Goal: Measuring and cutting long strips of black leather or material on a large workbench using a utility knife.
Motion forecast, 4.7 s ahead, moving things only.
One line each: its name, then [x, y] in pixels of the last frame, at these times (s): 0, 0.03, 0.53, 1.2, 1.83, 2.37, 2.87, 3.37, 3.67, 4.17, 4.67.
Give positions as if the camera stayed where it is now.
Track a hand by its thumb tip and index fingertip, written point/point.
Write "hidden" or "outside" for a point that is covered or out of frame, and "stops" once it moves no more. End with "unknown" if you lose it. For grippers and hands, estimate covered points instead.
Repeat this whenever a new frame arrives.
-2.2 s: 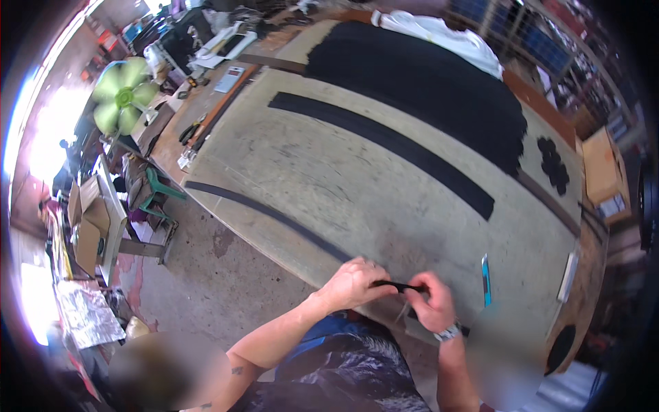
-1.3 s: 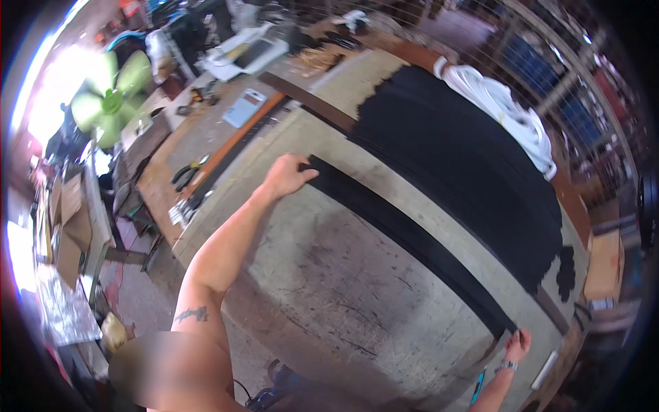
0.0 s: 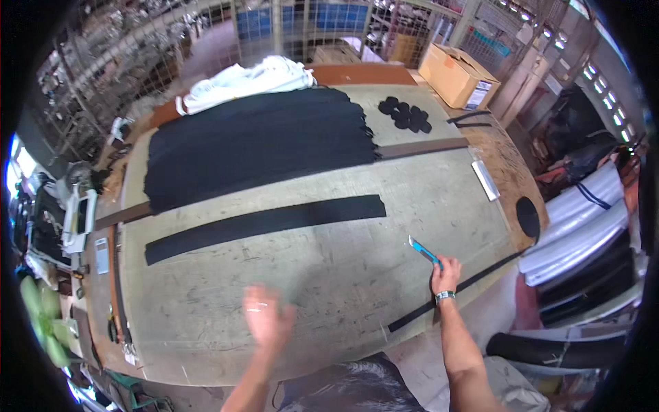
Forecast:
blue utility knife: [424, 251] [425, 249] [419, 210] [426, 216] stops
black strip piece: [461, 286] [461, 286] [436, 297] [354, 316] [234, 349] [227, 349] [228, 354] [264, 367] [284, 365] [286, 363] [268, 363]
left hand: [279, 312]/[264, 295] [312, 317]/[299, 298] [393, 323]/[391, 318] [322, 339]/[315, 337] [168, 370]/[157, 374] [170, 367]/[154, 367] [168, 370]/[153, 369] [152, 372]/[139, 370] [150, 368]/[138, 366] [147, 367]/[136, 364] [163, 376]/[153, 373]
right hand: [434, 265]/[436, 257] [435, 262]/[438, 255] [423, 223]/[425, 217] [375, 323]/[374, 314] [319, 344]/[322, 342] [306, 351]/[307, 348] [302, 355]/[304, 349] [370, 340]/[373, 331] [396, 332]/[402, 325] [387, 332]/[399, 324] [392, 326]/[408, 317]

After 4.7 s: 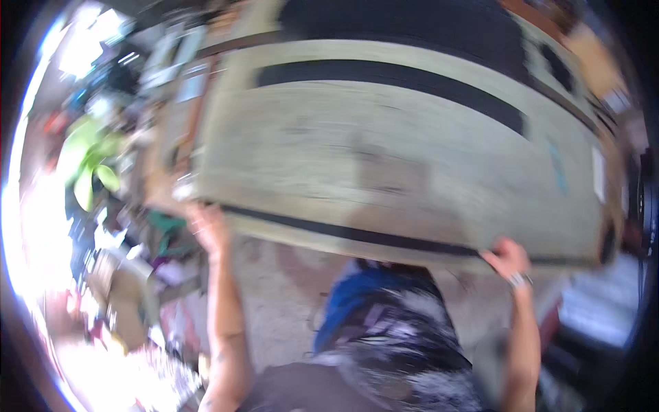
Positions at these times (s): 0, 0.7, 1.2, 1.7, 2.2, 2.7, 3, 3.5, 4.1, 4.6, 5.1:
blue utility knife: [557, 167] [557, 167] [557, 167] [557, 167] [557, 167] [561, 174] [559, 195] [556, 204] [549, 174] [559, 196] [528, 261]
black strip piece: [345, 233] [344, 227] [341, 229] [364, 235] [360, 242] [334, 230] [322, 234] [349, 236] [318, 211] [342, 198] [354, 225]
left hand: [214, 215]/[203, 210] [229, 204]/[217, 201] [397, 227]/[388, 219] [469, 251]/[465, 250] [470, 255]/[465, 256] [476, 255]/[471, 257] [475, 256]/[471, 255] [469, 251]/[462, 253] [474, 246]/[470, 237] [481, 243]/[478, 235] [471, 246]/[466, 244]
right hand: [483, 255]/[498, 255] [503, 259]/[516, 254] [480, 256]/[496, 251] [477, 256]/[491, 246] [495, 247]/[504, 245] [560, 196]/[563, 195] [573, 210]/[573, 209] [569, 201]/[569, 200] [542, 167]/[540, 164] [549, 182]/[545, 184] [525, 238]/[510, 242]

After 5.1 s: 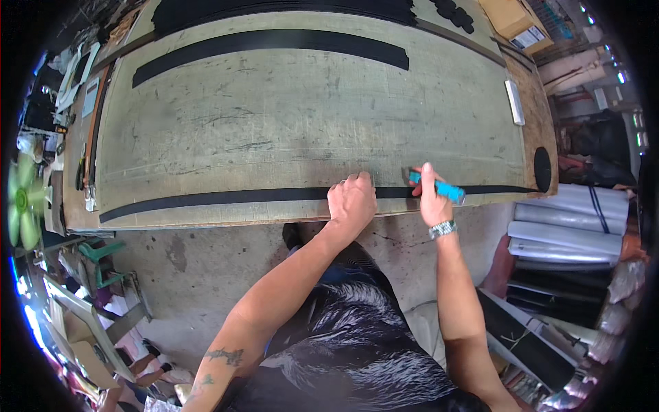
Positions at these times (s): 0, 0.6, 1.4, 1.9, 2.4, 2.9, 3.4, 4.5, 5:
blue utility knife: [437, 186] [396, 223] [389, 226] [391, 223] [385, 223] [381, 226] [472, 191] [427, 142] [427, 142]
black strip piece: [237, 196] [254, 197] [247, 197] [248, 194] [248, 198] [247, 196] [240, 200] [325, 151] [265, 66]
left hand: [369, 189]/[362, 189] [363, 190]/[357, 189] [365, 191]/[358, 190] [366, 191]/[360, 190] [360, 190]/[354, 188] [361, 190]/[355, 188] [346, 201]/[341, 190] [230, 195]/[226, 188] [147, 95]/[144, 101]
right hand: [426, 165]/[413, 176] [385, 208]/[382, 198] [378, 205]/[378, 197] [378, 204]/[378, 195] [374, 204]/[375, 197] [372, 207]/[373, 201] [459, 169]/[450, 159] [455, 126]/[456, 133] [474, 94]/[476, 101]

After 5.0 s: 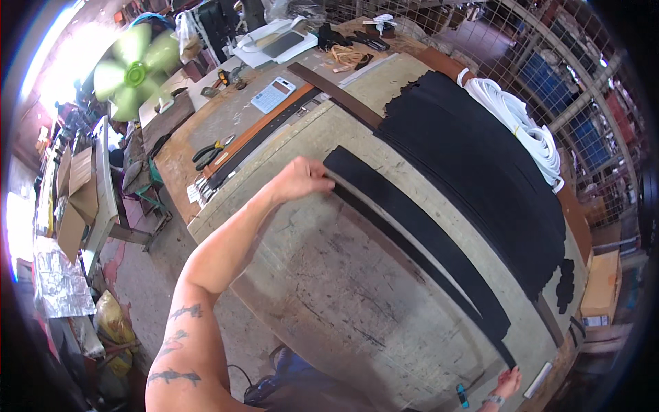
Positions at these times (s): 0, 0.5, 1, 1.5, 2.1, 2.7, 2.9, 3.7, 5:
blue utility knife: [462, 396] [462, 396] [462, 396] [462, 396] [465, 395] [490, 372] stops
black strip piece: [427, 265] [424, 245] [432, 253] [438, 258] [454, 263] [454, 263] hidden hidden hidden
black strip piece: hidden hidden hidden hidden outside outside [423, 404] [326, 316] [307, 288]
left hand: [330, 188]/[322, 187] [327, 148]/[320, 144] [321, 142]/[316, 142] [321, 139]/[316, 137] [348, 278]/[348, 268] [398, 397]/[403, 392] [400, 400]/[398, 395] [240, 274]/[240, 268] [234, 247]/[214, 225]
right hand: [518, 366]/[515, 372] [507, 331]/[505, 334] [493, 348]/[500, 336] [491, 341]/[498, 331] [437, 386]/[457, 384] [410, 399]/[421, 390] [408, 407]/[411, 402] [378, 382]/[383, 378] [361, 363]/[366, 362]

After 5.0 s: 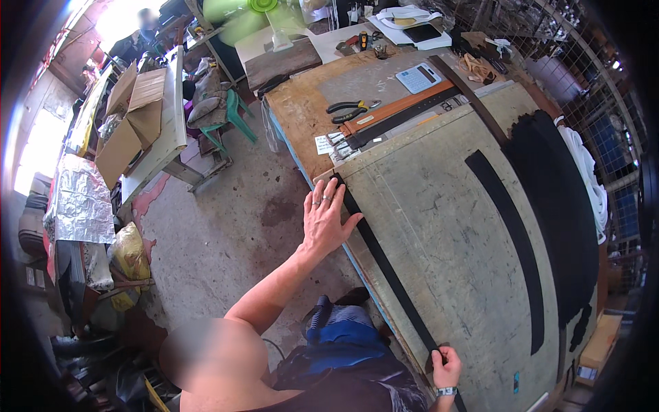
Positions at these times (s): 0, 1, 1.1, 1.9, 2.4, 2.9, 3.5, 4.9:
black strip piece: [389, 272] [389, 318] [390, 318] [400, 325] [401, 325] [394, 310] [390, 296] [399, 314]
left hand: [358, 216]/[341, 187] [332, 191]/[320, 162] [330, 190]/[318, 162] [328, 180]/[315, 153] [331, 183]/[318, 155] [337, 203]/[332, 179] [350, 211]/[338, 184] [442, 389]/[446, 387]
right hand: [435, 353]/[438, 352] [442, 397]/[447, 398] [442, 399]/[448, 401] [444, 396]/[448, 398] [444, 396]/[450, 399] [445, 397]/[453, 401] [450, 403]/[458, 405] [511, 377]/[518, 372]

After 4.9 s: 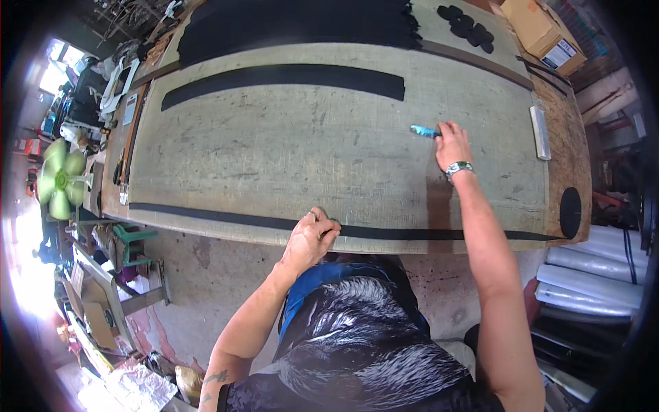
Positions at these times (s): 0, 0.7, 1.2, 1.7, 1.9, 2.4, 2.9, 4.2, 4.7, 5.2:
blue utility knife: [428, 132] [431, 202] [361, 262] [361, 265] [361, 264] [361, 261] [359, 268] hidden [464, 196] hidden
black strip piece: [235, 218] [233, 216] [234, 213] [235, 214] [236, 214] [233, 216] [233, 213] [271, 179] [264, 82] [270, 88]
left hand: [336, 232]/[337, 227] [339, 228]/[340, 223] [341, 227]/[342, 221] [341, 226]/[341, 220] [342, 226]/[341, 221] [344, 227]/[342, 223] [344, 226]/[342, 222] [236, 192]/[233, 187] [172, 111]/[171, 113] [165, 107]/[162, 112]
right hand: [440, 137]/[440, 126] [419, 184]/[416, 195] [359, 246]/[359, 237] [356, 247]/[359, 237] [355, 247]/[358, 236] [352, 241]/[355, 234] [353, 247]/[355, 239] [430, 156]/[430, 158] [458, 102]/[461, 112] [436, 104]/[434, 107]

